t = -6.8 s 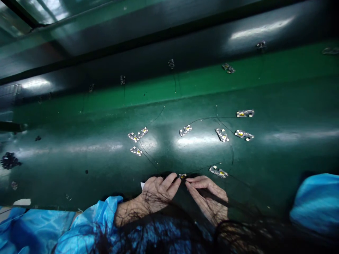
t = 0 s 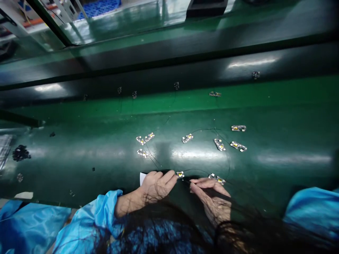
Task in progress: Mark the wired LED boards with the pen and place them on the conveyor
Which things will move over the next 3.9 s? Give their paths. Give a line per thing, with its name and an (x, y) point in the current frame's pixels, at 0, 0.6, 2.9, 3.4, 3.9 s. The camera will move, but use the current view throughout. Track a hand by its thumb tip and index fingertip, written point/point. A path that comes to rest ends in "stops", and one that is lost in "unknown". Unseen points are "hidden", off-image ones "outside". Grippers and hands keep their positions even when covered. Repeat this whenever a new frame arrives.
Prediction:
black pen-like tool: (212, 192) (206, 187) hidden hidden (233, 174)
small white sticker sheet: (142, 179) (144, 180) hidden (150, 96) (151, 154)
wired LED board: (180, 174) (181, 176) (164, 89) (162, 83) (162, 83)
wired LED board: (215, 94) (215, 94) (215, 94) (169, 101) (179, 148)
left hand: (171, 183)/(176, 179) (170, 185)/(179, 182) (164, 86)/(162, 88) (174, 103)/(173, 98) (185, 149)/(182, 145)
right hand: (192, 185)/(198, 188) (186, 181)/(190, 184) unknown

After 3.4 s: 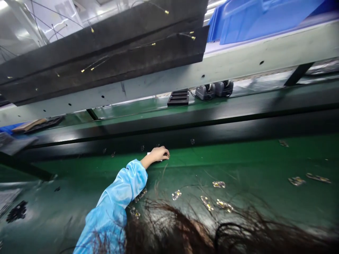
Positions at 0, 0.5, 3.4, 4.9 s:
black pen-like tool: hidden (220, 242) outside outside
small white sticker sheet: (149, 154) (147, 213) outside (141, 246)
wired LED board: (168, 156) (181, 214) (178, 238) (180, 234)
left hand: (169, 160)/(168, 155) (179, 209)/(177, 205) outside/(168, 252) (171, 249)/(179, 245)

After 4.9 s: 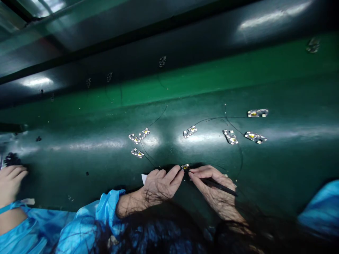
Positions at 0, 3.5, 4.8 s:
small white sticker sheet: (144, 179) (186, 209) (201, 232)
wired LED board: (185, 167) (139, 74) (139, 74)
wired LED board: (190, 131) (185, 177) (184, 174)
left hand: (174, 176)/(182, 172) (181, 193)/(187, 182) (195, 226)/(197, 224)
right hand: (191, 174)/(195, 180) (191, 210)/(189, 199) unknown

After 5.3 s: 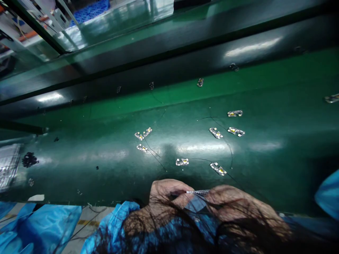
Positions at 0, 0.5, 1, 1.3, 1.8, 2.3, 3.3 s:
black pen-like tool: hidden (227, 196) (210, 170) (209, 170) (208, 170) (209, 171) (198, 169)
small white sticker sheet: (192, 194) (189, 189) (149, 165) stops

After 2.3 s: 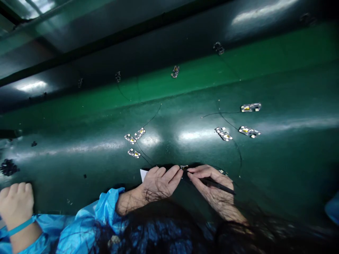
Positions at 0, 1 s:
black pen-like tool: (212, 183) (198, 174)
right hand: (190, 174)/(194, 180) (184, 172)/(181, 164)

